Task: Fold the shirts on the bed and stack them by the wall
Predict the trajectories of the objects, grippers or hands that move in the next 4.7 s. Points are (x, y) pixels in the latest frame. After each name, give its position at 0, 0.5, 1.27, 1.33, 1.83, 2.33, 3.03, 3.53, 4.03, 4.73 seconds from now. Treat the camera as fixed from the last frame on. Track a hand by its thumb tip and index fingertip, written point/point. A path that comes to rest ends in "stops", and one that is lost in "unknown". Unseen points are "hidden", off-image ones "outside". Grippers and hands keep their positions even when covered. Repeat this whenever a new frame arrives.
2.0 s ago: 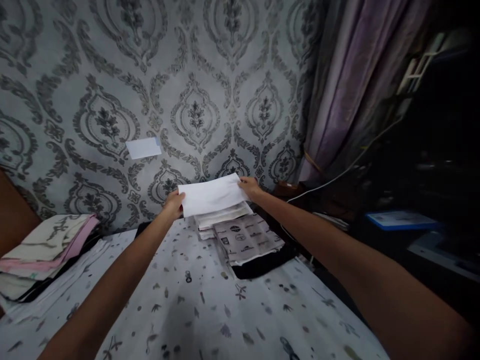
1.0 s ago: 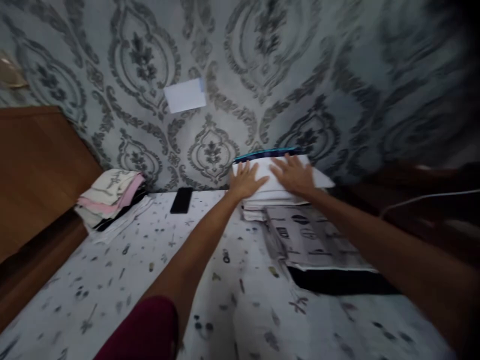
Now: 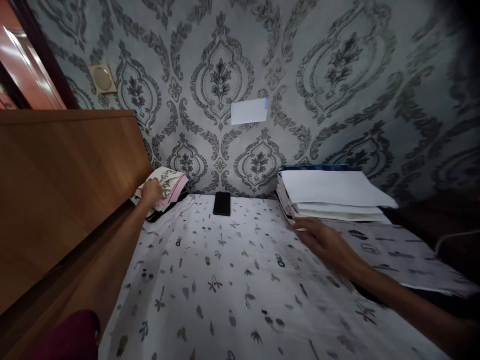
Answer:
cream shirt with dark lettering: (163, 182) (202, 212) (278, 281) (282, 286) (268, 344) outside (223, 349) (225, 356) (224, 290) (227, 292)
left hand: (162, 187)/(162, 185) (184, 191)/(182, 194) (357, 284)/(378, 302) (385, 287)/(412, 309) (173, 292)/(172, 279) outside/(195, 355) (194, 288)/(191, 278) (173, 315)/(178, 312) (197, 214)/(192, 212) outside
right hand: (297, 230)/(289, 230) (207, 231)/(212, 209) outside/(306, 337) outside/(326, 333) outside outside outside outside (293, 259)/(292, 264) (289, 275)/(278, 256)

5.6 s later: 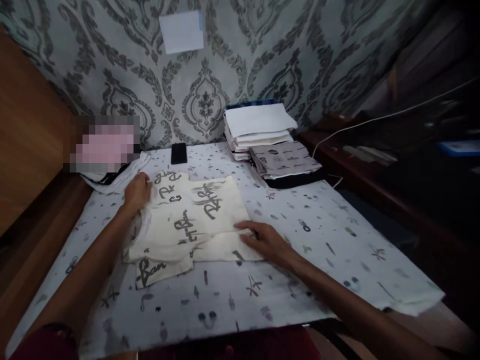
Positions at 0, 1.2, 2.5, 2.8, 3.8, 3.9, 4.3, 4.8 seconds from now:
cream shirt with dark lettering: (192, 222) (188, 247) (195, 244) (193, 236) (187, 237) (186, 235) (189, 243) (193, 237)
left hand: (151, 183)/(152, 184) (125, 339)/(135, 343) (153, 178)/(153, 179) (150, 175)/(151, 174) (178, 270)/(177, 240) (169, 278)/(168, 247) (157, 250)/(158, 241) (172, 195)/(171, 186)
right hand: (242, 236)/(234, 229) (264, 309)/(253, 303) (227, 174)/(227, 175) (226, 170)/(224, 167) (208, 258)/(205, 232) (219, 255)/(215, 229) (228, 227)/(220, 217) (205, 189)/(204, 180)

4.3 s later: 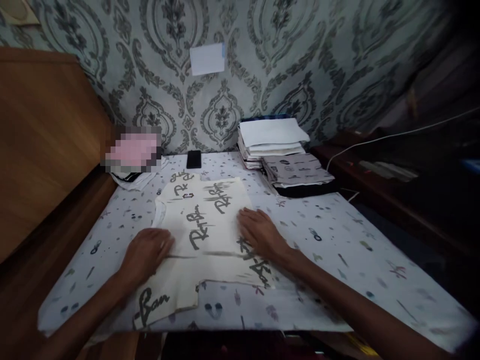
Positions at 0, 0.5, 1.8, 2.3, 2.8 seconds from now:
left hand: (173, 240)/(173, 234) (187, 195)/(186, 187) (163, 214)/(170, 210) (164, 213)/(167, 212) (183, 198)/(183, 192)
right hand: (238, 227)/(232, 219) (218, 192)/(217, 184) (244, 204)/(236, 207) (245, 204)/(237, 206) (222, 202)/(217, 196)

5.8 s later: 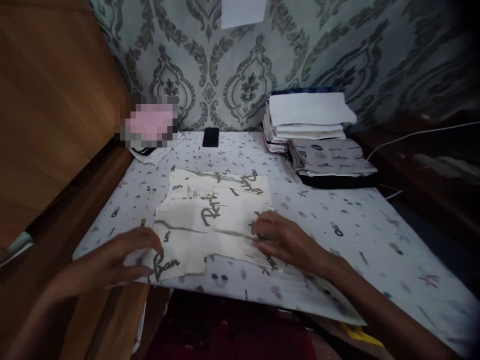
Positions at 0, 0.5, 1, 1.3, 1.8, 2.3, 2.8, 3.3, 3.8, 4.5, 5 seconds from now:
cream shirt with dark lettering: (214, 220) (216, 217) (218, 199) (217, 199) (220, 198) (220, 199) (221, 198) (218, 197) (219, 198) (220, 199) (223, 196)
left hand: (143, 260)/(154, 247) (154, 262)/(159, 267) (173, 181)/(168, 184) (179, 184)/(175, 188) (180, 186)/(176, 191) (180, 188)/(175, 193) (180, 188)/(176, 192) (163, 193)/(165, 190) (157, 216)/(160, 204) (185, 223)/(185, 203) (188, 193)/(196, 184)
right hand: (256, 238)/(253, 236) (275, 262)/(264, 265) (267, 208)/(268, 213) (265, 209)/(264, 209) (269, 209)/(270, 214) (271, 212)/(270, 206) (278, 210)/(274, 202) (196, 206)/(190, 198) (189, 210)/(186, 199) (189, 211)/(184, 200) (192, 206)/(188, 208)

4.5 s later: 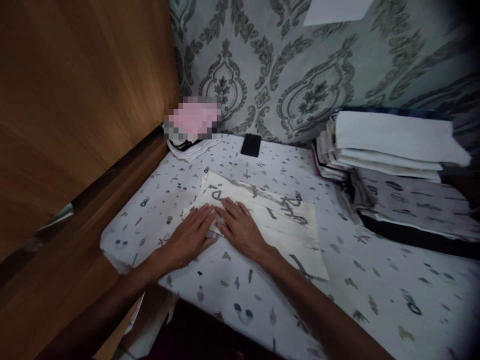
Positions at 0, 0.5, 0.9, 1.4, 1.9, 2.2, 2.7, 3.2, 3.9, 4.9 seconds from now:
cream shirt with dark lettering: (259, 220) (263, 218) (251, 217) (254, 218) (253, 217) (253, 217) (257, 217) (254, 219) (246, 218) (246, 216)
left hand: (214, 237)/(218, 214) (222, 203)/(232, 195) (229, 197)/(221, 180) (228, 197)/(222, 180) (212, 182)/(219, 176) (203, 186)/(203, 187) (204, 191)/(202, 195) (222, 201)/(225, 193) (330, 232)/(314, 206) (305, 205)/(313, 202)
right hand: (219, 222)/(214, 208) (225, 219)/(218, 219) (250, 212)/(252, 197) (292, 206)/(292, 193) (283, 220)/(272, 212) (246, 224)/(237, 214) (246, 226)/(240, 206) (289, 231)/(285, 215) (339, 217)/(324, 211) (325, 258)/(330, 265)

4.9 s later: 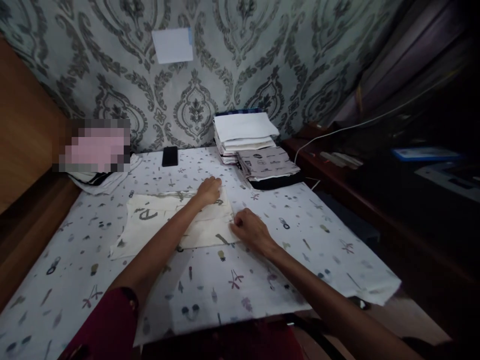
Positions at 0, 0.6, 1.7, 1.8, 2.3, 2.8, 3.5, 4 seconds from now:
cream shirt with dark lettering: (176, 221) (168, 222) (165, 223) (164, 222) (166, 222) (160, 221) stops
left hand: (216, 191)/(221, 187) (189, 186)/(193, 183) (183, 191)/(188, 187) (191, 188)/(194, 186) (191, 186)/(194, 184) (170, 239)/(165, 243) (170, 247)/(172, 238) (174, 239)/(177, 241)
right hand: (234, 224)/(237, 227) (196, 227)/(194, 227) (178, 234)/(171, 234) (188, 233)/(181, 236) (191, 241)/(187, 246) (189, 231)/(186, 233) (186, 245)/(185, 252) (185, 248)/(185, 250)

